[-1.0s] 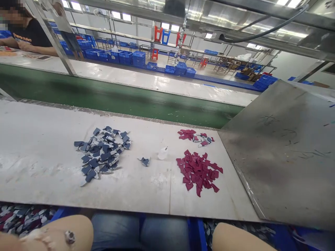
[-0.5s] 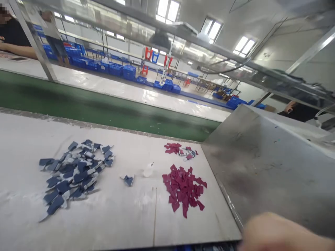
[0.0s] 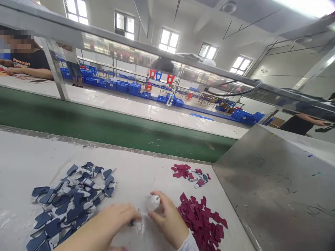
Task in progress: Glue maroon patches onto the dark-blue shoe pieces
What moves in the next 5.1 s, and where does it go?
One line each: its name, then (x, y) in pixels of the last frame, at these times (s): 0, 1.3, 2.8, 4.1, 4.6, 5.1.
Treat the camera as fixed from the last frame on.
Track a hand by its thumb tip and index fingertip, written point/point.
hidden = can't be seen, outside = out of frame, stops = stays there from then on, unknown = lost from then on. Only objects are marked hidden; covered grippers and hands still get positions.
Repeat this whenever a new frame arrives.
clear plastic glue bottle: (153, 204) (191, 225) (173, 241) (172, 241) (170, 238) (172, 242)
dark-blue and grey shoe piece: (136, 222) outside (140, 249) (139, 246) stops
left hand: (130, 235)/(133, 206) (144, 249)/(139, 224) (146, 238)/(143, 220) stops
right hand: (152, 214)/(152, 194) (175, 205)/(173, 208) (149, 226)/(155, 213) (150, 225)/(154, 213) (149, 223)/(155, 211) (149, 226)/(155, 214)

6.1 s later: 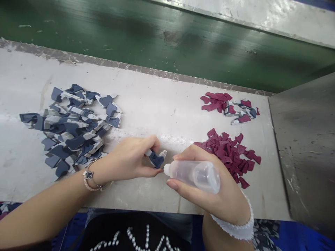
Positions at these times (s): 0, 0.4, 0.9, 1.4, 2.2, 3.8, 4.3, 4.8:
clear plastic glue bottle: (194, 174) (197, 174) (202, 171) (204, 173) (233, 170) (158, 163) stops
dark-blue and grey shoe piece: (156, 158) (156, 158) (157, 160) (157, 162) (155, 159) hidden hidden (152, 176)
right hand: (166, 180)/(178, 170) (169, 177)/(181, 169) (172, 173)/(183, 167) (173, 175)/(185, 166) (199, 174)/(204, 156) (197, 135)/(203, 137) unknown

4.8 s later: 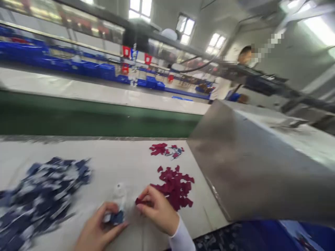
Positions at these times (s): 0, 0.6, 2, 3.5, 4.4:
dark-blue and grey shoe piece: (115, 218) (116, 220) (115, 220) (116, 227) (116, 235)
maroon patch: (140, 202) (119, 223) (118, 221) (116, 232) (118, 239)
left hand: (128, 218)/(118, 214) (120, 222)/(116, 219) (120, 230)/(114, 221) (117, 240)/(113, 229) (120, 249)/(117, 234)
right hand: (133, 209)/(137, 202) (121, 216)/(124, 218) (121, 209)/(118, 212) (123, 222)/(117, 227) (123, 229)/(120, 231)

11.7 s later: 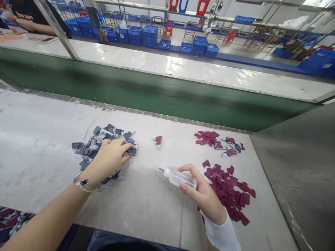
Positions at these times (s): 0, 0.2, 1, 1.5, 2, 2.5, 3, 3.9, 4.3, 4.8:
clear plastic glue bottle: (181, 179) (194, 185) (202, 192) (198, 204) (200, 218) (194, 215) (192, 219) (196, 224) (198, 232) (200, 236)
dark-blue and grey shoe piece: (132, 151) (133, 151) (144, 179) (158, 196) (163, 202) stops
dark-blue and grey shoe piece: (131, 142) (138, 141) stops
left hand: (132, 152)/(133, 149) (135, 154)/(136, 151) (142, 175)/(145, 168) (167, 211)/(160, 180) (170, 214)/(166, 191) (168, 215)/(165, 196) (167, 213)/(164, 196) (165, 213)/(165, 197) (167, 209)/(163, 195) (167, 207)/(164, 194)
right hand: (179, 181)/(178, 172) (191, 196)/(183, 174) (202, 207)/(189, 185) (184, 216)/(189, 197) (182, 221)/(189, 209) (177, 218)/(185, 211) (175, 218)/(180, 211) (179, 225)/(187, 218) (181, 234)/(190, 228) (180, 237)/(189, 231)

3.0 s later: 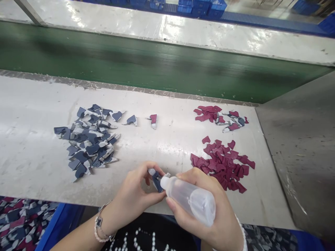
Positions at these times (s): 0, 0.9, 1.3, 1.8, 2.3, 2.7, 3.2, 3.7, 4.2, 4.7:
clear plastic glue bottle: (189, 198) (195, 203) (197, 211) (199, 214) (205, 211) (208, 212) (228, 208) (172, 153) (168, 154) (168, 154)
dark-blue and grey shoe piece: (158, 181) (160, 181) (159, 181) (160, 181) (161, 181) (162, 182) (158, 180) (150, 171) (152, 179) (153, 182)
maroon patch: (206, 139) (206, 139) (206, 139) (206, 139) (206, 139) (206, 139) (206, 139) (206, 139) (206, 140) (196, 157)
left hand: (164, 191)/(160, 175) (162, 191)/(162, 176) (163, 187)/(159, 174) (164, 185)/(160, 174) (165, 186)/(160, 174) (167, 189)/(161, 176) (165, 189)/(157, 172) (158, 179)/(150, 164) (155, 184)/(151, 176) (157, 185)/(154, 178)
right hand: (171, 198)/(176, 191) (175, 205)/(184, 198) (178, 213)/(187, 208) (177, 216)/(187, 210) (181, 206)/(189, 204) (186, 206)/(191, 203) (200, 211)/(206, 185) (164, 158)/(165, 148) (206, 139)/(209, 138) (195, 158)/(193, 153)

